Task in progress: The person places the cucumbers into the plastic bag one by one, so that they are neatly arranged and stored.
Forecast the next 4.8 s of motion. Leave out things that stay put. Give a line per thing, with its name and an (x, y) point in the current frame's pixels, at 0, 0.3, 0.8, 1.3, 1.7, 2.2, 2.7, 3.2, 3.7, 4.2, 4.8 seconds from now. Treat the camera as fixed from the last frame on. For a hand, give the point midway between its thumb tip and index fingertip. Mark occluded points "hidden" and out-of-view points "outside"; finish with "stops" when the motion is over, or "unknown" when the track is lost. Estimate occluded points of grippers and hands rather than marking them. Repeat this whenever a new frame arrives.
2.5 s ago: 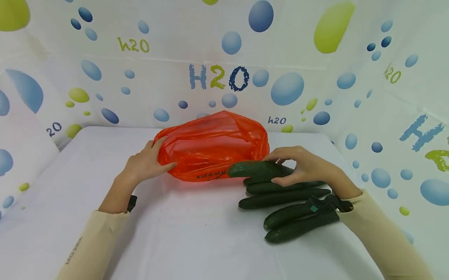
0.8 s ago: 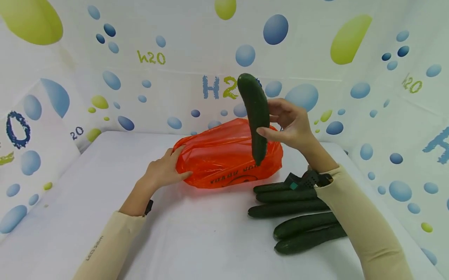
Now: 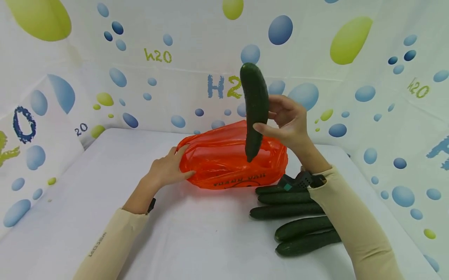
dark green cucumber: (257, 109) (245, 122) (233, 139) (229, 147) (227, 152) (222, 158) (222, 163) (223, 166) (224, 167) (225, 166) (228, 163)
right hand: (254, 112) (242, 123) (230, 140) (225, 147) (222, 153) (213, 159) (211, 164) (209, 167) (214, 166) (217, 167) (224, 168)

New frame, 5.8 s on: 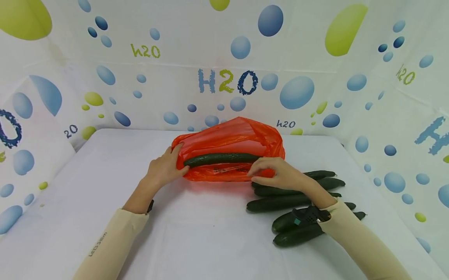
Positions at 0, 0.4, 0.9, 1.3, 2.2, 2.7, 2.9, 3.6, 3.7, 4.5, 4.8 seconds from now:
dark green cucumber: (310, 215) (310, 215) (310, 215) (310, 215) (309, 216) (310, 208) (310, 203) (306, 178) (304, 172) (286, 144) (274, 133)
right hand: (246, 180) (259, 195) (281, 210) (290, 215) (295, 218) (296, 212) (297, 205) (296, 181) (294, 175) (281, 141) (271, 128)

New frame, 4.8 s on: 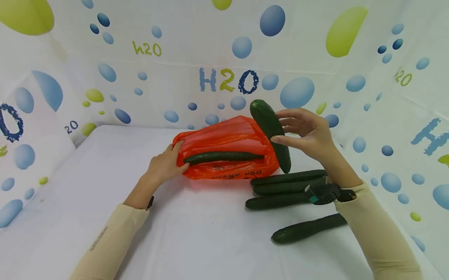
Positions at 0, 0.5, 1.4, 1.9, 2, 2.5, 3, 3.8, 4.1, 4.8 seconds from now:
dark green cucumber: (274, 132) (257, 113) (234, 137) (229, 146) (229, 146) (225, 156) (221, 165) stops
right hand: (271, 126) (256, 106) (226, 133) (217, 145) (216, 146) (210, 155) (205, 166) stops

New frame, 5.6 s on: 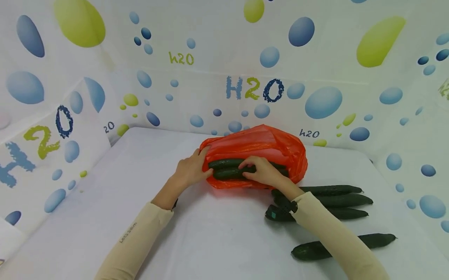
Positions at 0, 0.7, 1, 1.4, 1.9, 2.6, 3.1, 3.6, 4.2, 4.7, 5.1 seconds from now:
right hand: (235, 172) (238, 176) (241, 178) (246, 184) (255, 198) (279, 207) (287, 213) (290, 218) (299, 225) (298, 223) (297, 213)

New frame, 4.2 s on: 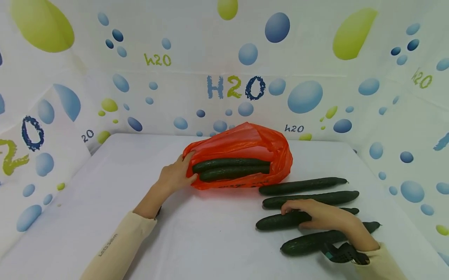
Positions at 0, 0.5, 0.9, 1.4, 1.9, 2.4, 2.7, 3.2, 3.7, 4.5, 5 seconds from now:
dark green cucumber: (302, 218) (301, 217) (297, 208) (287, 192) (271, 169) (261, 150) (252, 140) (236, 125) (225, 136) (229, 150) (227, 156)
right hand: (285, 221) (284, 220) (282, 210) (276, 194) (267, 172) (256, 150) (250, 138) (236, 126) (222, 136) (220, 149) (217, 156)

